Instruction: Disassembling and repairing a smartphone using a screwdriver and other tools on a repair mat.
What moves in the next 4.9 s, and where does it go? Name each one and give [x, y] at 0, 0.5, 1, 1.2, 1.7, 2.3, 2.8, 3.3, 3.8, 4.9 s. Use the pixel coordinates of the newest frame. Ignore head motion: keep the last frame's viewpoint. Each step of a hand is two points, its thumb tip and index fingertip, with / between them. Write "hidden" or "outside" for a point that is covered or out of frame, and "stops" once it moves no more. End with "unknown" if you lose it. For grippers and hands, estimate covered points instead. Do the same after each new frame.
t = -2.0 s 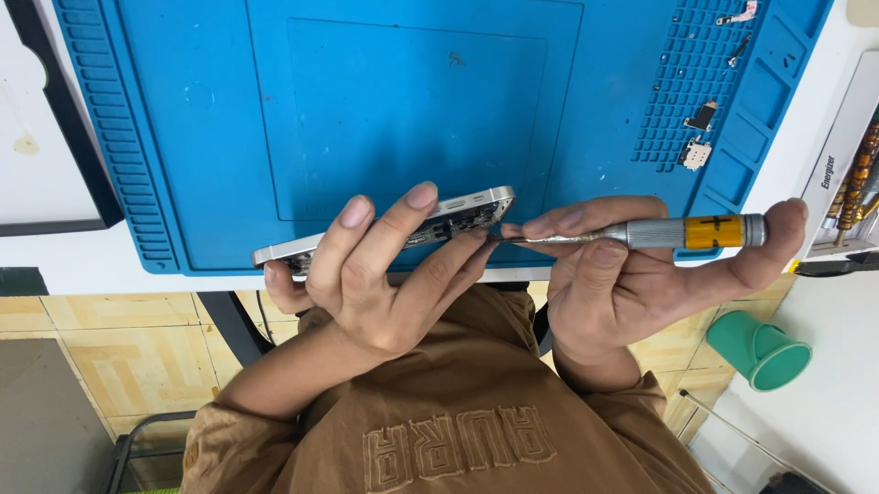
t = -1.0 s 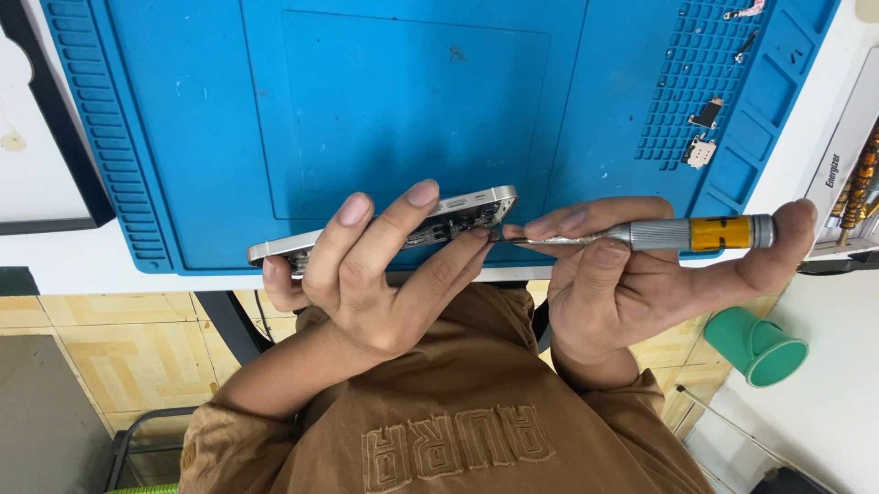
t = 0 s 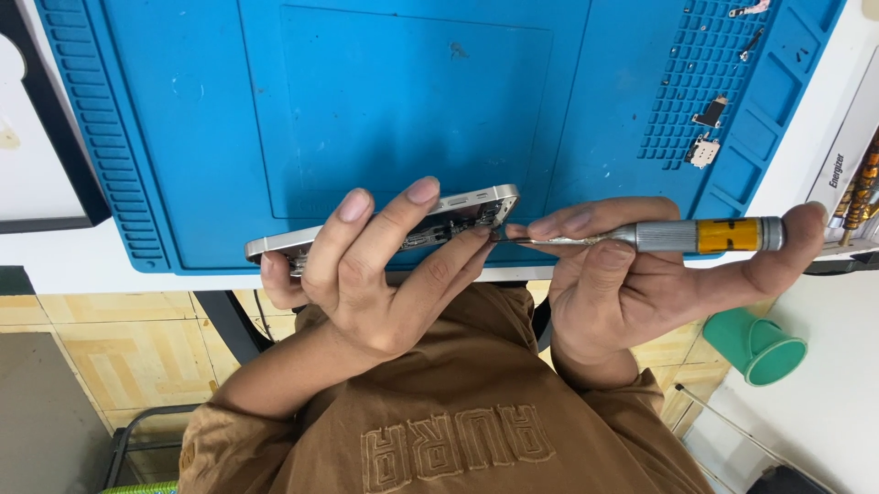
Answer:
silver screwdriver with yellow tape: [654, 236] [629, 251] [608, 245] [613, 250] [611, 243] [606, 247] [605, 246] [606, 251] [601, 267] [548, 231]
left hand: [490, 241]/[480, 230] [468, 240]/[467, 240] [465, 219]/[468, 219] [466, 217]/[468, 218] [465, 217]/[469, 213] [466, 218]/[467, 212] [466, 218]/[467, 212] [465, 217]/[469, 214] [462, 212]/[466, 209] [491, 248]/[492, 233]
right hand: [622, 235]/[796, 233] [592, 250]/[687, 233] [555, 246]/[553, 222] [547, 249]/[558, 220] [556, 242]/[558, 224] [548, 248]/[554, 220] [547, 245]/[554, 223] [545, 248]/[554, 223] [529, 258]/[536, 232] [593, 218]/[511, 213]

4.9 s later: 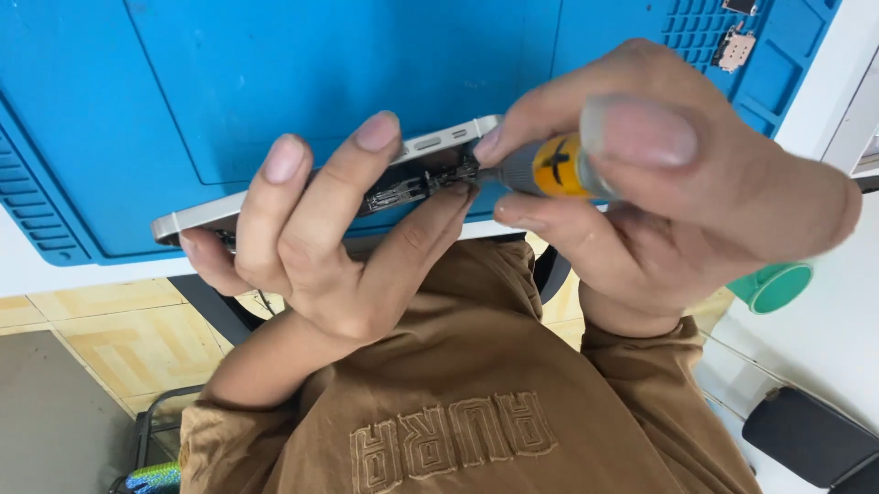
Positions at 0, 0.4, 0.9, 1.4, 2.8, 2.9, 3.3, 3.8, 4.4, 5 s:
white phone housing: [334, 189] [340, 198] [351, 188] [340, 186] [348, 195] [348, 196] [347, 196] [348, 228] [409, 316] [381, 485]
silver screwdriver with yellow tape: [538, 167] [475, 140] [471, 152] [476, 166] hidden hidden hidden [445, 158] outside outside
left hand: [462, 199]/[466, 180] [495, 194]/[468, 214] [509, 177]/[479, 208] [502, 206]/[471, 203] [512, 221]/[459, 216] [519, 209]/[478, 195] [506, 228]/[452, 225] [529, 250]/[471, 240] [535, 289]/[513, 339] [521, 442]/[501, 472]
right hand: [603, 139]/[490, 151] [526, 207]/[549, 109] [555, 178]/[557, 92] [551, 215]/[578, 91] [578, 199]/[567, 144] [539, 263]/[534, 122] [513, 217]/[489, 159] [572, 253]/[581, 196] unknown

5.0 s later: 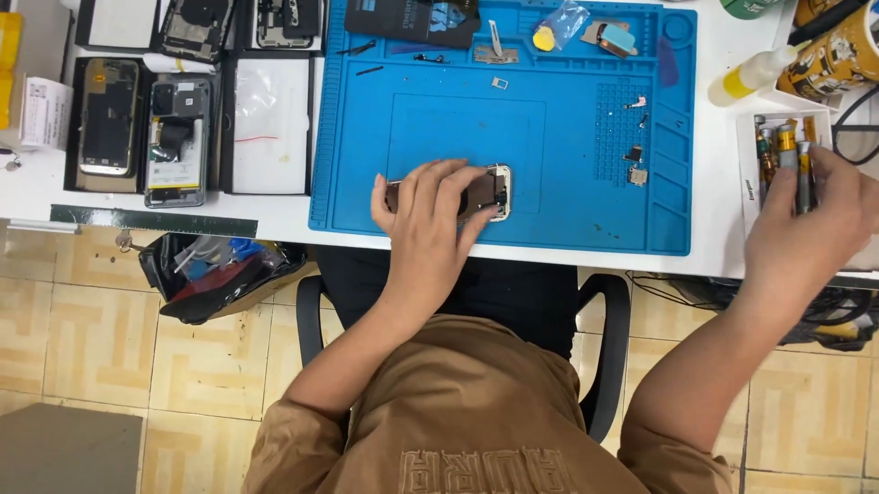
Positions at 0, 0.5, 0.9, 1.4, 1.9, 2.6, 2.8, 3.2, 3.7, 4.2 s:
white phone housing: [448, 195] [457, 198] [470, 200] [456, 223] [448, 202] [438, 191] [428, 183] [421, 173] [422, 171] [419, 150]
small black antenna flex part: [430, 58] [430, 58] [430, 58] [430, 58] [430, 58] [430, 58] [430, 58] [430, 58] [437, 72] [439, 157]
left hand: [493, 205]/[481, 176] [462, 195]/[466, 169] [464, 180]/[460, 149] [426, 242]/[420, 201] [445, 471]/[519, 445] [424, 235]/[427, 209] [412, 228]/[423, 203] [401, 211]/[412, 188] [408, 216]/[412, 183] [408, 165]/[401, 142]
right hand: [796, 169]/[821, 144] [571, 233]/[571, 203] [493, 244]/[508, 192] [478, 235]/[482, 203] [470, 178]/[453, 172] [463, 182]/[463, 182] [460, 100]/[458, 91] [424, 47]/[430, 30] [430, 57]/[430, 52] [441, 126]/[436, 122]

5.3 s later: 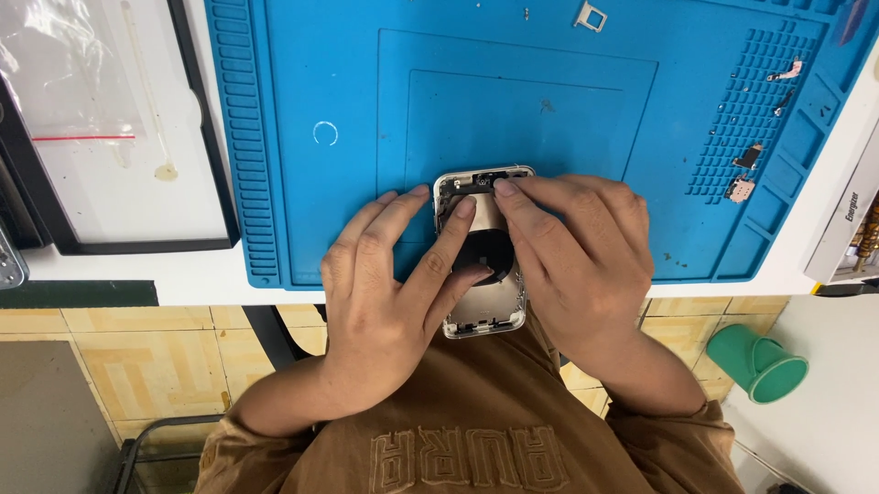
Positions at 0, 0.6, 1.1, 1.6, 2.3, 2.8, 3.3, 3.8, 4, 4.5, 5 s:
left hand: [482, 261]/[466, 207] [480, 242]/[463, 193] [481, 240]/[463, 190] [480, 242]/[466, 192] [479, 235]/[458, 195] [479, 241]/[458, 196] [483, 243]/[467, 196] [489, 261]/[481, 214] [487, 289]/[480, 237] outside [499, 468]/[506, 471]
right hand: [511, 190]/[500, 187] [501, 190]/[492, 182] [508, 191]/[497, 181] [509, 189]/[499, 180] [493, 194]/[485, 181] [502, 197]/[496, 198] [508, 199]/[505, 197] [620, 266]/[625, 256] outside outside outside

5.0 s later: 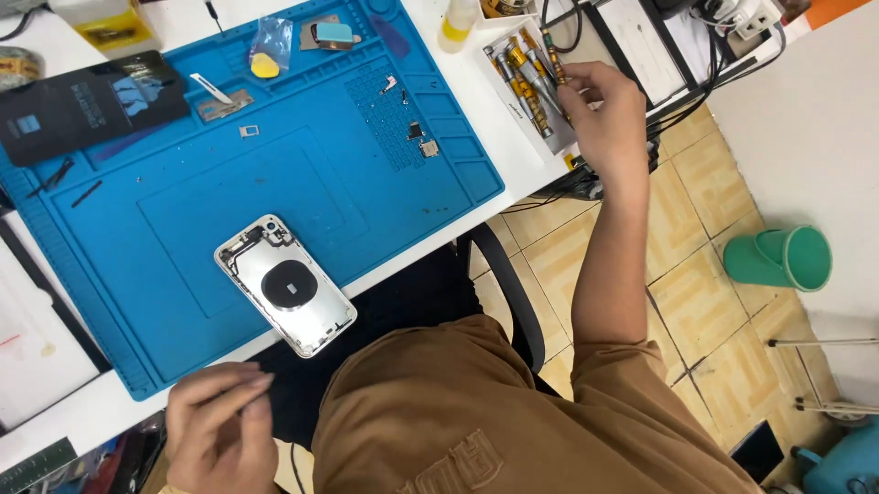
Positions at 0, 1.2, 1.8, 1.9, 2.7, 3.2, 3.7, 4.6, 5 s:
silver screwdriver with yellow tape: [530, 75] [564, 17] [195, 45] [149, 67] [162, 92] [352, 205] [367, 227] [365, 224] [373, 223]
orange patterned screwdriver: [555, 62] [519, 80] stops
left hand: [263, 380]/[266, 378] [224, 411]/[226, 397] [148, 327]/[141, 308] [156, 318]/[147, 300] [142, 315]/[133, 302] [238, 318]/[182, 300] [252, 317]/[221, 302] stops
right hand: [566, 92]/[559, 70] [567, 2]/outside [131, 17]/outside [94, 48]/[77, 44] [95, 73]/[88, 71] [283, 214]/[343, 145] [305, 239]/[362, 175] [301, 231]/[362, 168] [306, 235]/[374, 171]

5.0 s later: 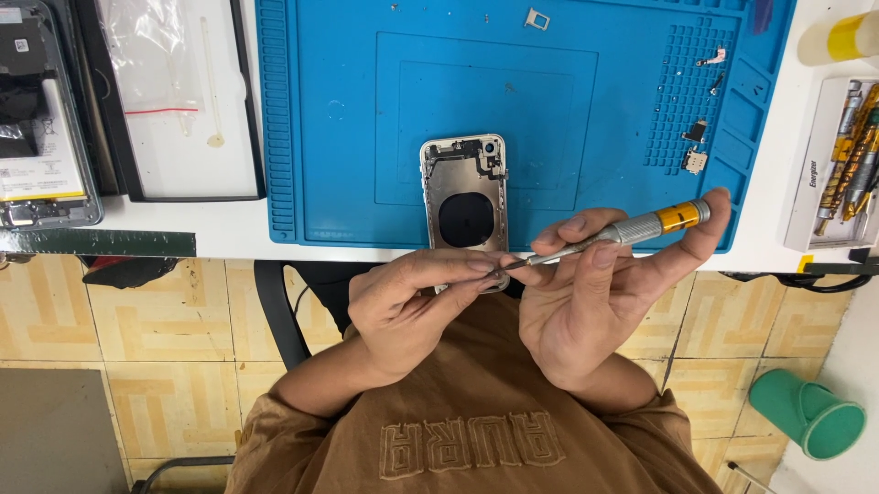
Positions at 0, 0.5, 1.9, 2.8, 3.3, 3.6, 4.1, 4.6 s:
white phone housing: [464, 215] [464, 215] [468, 209] [474, 204] [418, 248] [391, 271] [383, 246] [385, 247]
silver screwdriver with yellow tape: [618, 235] [626, 236] [624, 220] [642, 212] [659, 296] [544, 249] [471, 222] [476, 227]
small black antenna flex part: [456, 150] [456, 150] [458, 141] [461, 141] [435, 192] hidden hidden hidden
left hand: [494, 287]/[481, 268] [494, 286]/[483, 268] [458, 247]/[434, 259] [456, 256]/[441, 257] [462, 319]/[337, 309] [428, 350]/[314, 247] [380, 266]/[322, 212] [342, 247]/[329, 219]
right hand: [604, 244]/[716, 210] [610, 250]/[725, 213] [592, 219]/[699, 237] [607, 239]/[712, 236] [658, 287]/[779, 366] [532, 238]/[614, 298] [447, 227]/[441, 199] [453, 236]/[437, 200]

